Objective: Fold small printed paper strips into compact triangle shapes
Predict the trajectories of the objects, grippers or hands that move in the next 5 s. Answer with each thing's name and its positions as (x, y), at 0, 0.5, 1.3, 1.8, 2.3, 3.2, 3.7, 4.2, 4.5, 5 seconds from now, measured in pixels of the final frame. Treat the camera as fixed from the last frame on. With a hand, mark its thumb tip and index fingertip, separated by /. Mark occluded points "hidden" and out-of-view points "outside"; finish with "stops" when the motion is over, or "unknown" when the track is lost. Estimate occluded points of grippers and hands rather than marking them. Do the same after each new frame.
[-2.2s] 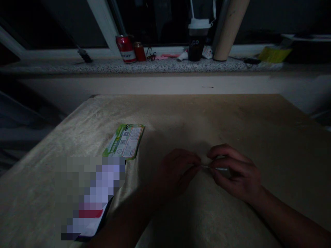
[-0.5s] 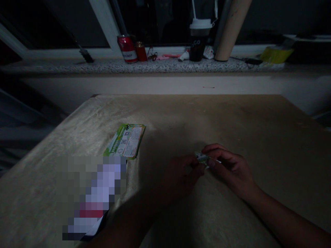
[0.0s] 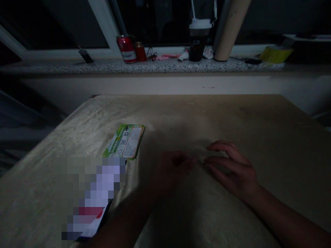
small folded printed paper strip: (202, 162) (207, 167) (203, 164) (204, 165) (204, 163) (209, 170) (212, 174) (207, 175) (207, 176) (206, 178)
left hand: (197, 159)/(191, 171) (200, 169)/(201, 170) (198, 162)/(196, 164) (201, 162)/(198, 157) (206, 174)/(203, 163) (203, 168)/(203, 162) (212, 181)/(207, 169) (216, 196)/(210, 168) (216, 200)/(210, 169) (216, 200)/(211, 174)
right hand: (208, 165)/(205, 164) (208, 169)/(205, 169) (210, 165)/(209, 164) (206, 169)/(204, 160) (207, 169)/(205, 164) (208, 168)/(207, 165) (206, 173)/(207, 171) (201, 179)/(208, 175) (201, 180)/(208, 177) (203, 179)/(208, 180)

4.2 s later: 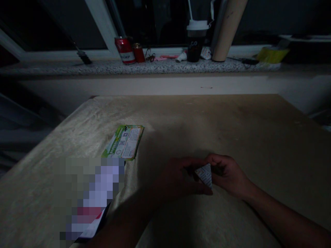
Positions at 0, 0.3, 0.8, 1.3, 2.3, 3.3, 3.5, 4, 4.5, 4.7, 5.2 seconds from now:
small folded printed paper strip: (205, 174) (205, 175) (205, 178) (206, 179) (199, 165) (201, 173) (202, 175) (202, 178) (203, 177) (202, 177) (207, 182)
left hand: (214, 195)/(209, 168) (214, 199)/(209, 169) (214, 199)/(209, 174) (216, 206)/(210, 176) (204, 165)/(203, 176) (209, 177)/(203, 184) (209, 175)/(203, 188) (210, 176)/(203, 192) (208, 172)/(206, 188) (208, 173)/(203, 189) (209, 178)/(202, 192)
right hand: (199, 179)/(206, 175) (200, 180)/(206, 177) (201, 179)/(207, 180) (200, 180)/(205, 183) (207, 175)/(207, 179) (210, 179)/(212, 187) (211, 183)/(210, 187) (210, 183)/(213, 192) (218, 177)/(214, 186) (210, 176)/(215, 190) (211, 177)/(219, 192)

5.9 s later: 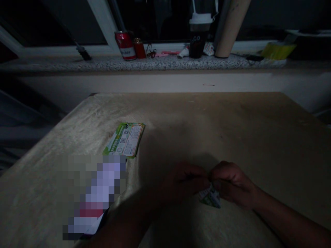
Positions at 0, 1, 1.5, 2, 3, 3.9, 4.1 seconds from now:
small folded printed paper strip: (210, 196) (215, 192) (215, 185) (216, 183) (210, 182) (208, 174) (208, 172)
left hand: (214, 186)/(199, 194) (215, 181)/(206, 190) (215, 181)/(211, 194) (214, 177)/(205, 195) (216, 186)/(211, 198) (214, 178)/(209, 196) (212, 176)/(209, 193)
right hand: (212, 187)/(227, 196) (215, 179)/(224, 192) (216, 174)/(225, 188) (217, 171)/(226, 186) (214, 174)/(220, 190) (212, 176)/(210, 193) (212, 171)/(214, 189)

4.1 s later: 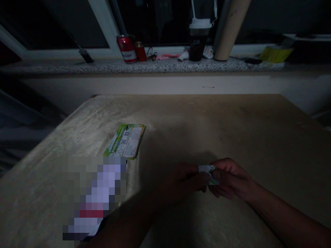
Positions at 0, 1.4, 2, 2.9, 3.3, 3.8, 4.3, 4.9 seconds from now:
small folded printed paper strip: (208, 174) (205, 180) (202, 172) (203, 165) (207, 180) (209, 193) (209, 187) (209, 168)
left hand: (212, 178)/(209, 194) (206, 170)/(199, 180) (200, 162)/(195, 176) (205, 168)/(200, 177) (205, 178)/(196, 186) (208, 184)/(198, 193) (207, 178)/(197, 188) (199, 164)/(198, 176)
right hand: (212, 173)/(214, 190) (208, 182)/(214, 193) (209, 171)/(215, 188) (211, 168)/(215, 184) (207, 174)/(212, 181) (207, 184)/(219, 195) (208, 176)/(221, 187) (215, 160)/(212, 170)

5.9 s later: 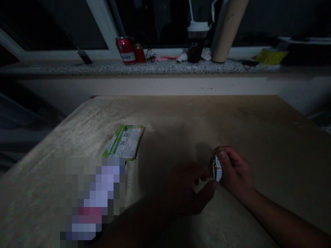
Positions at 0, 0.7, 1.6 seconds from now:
small folded printed paper strip: (217, 167) (201, 163) (201, 164)
left hand: (217, 186)/(213, 181) (200, 163)/(200, 168) (201, 166)/(199, 172)
right hand: (219, 153)/(214, 157) (206, 161)/(204, 166) (204, 166)/(207, 176)

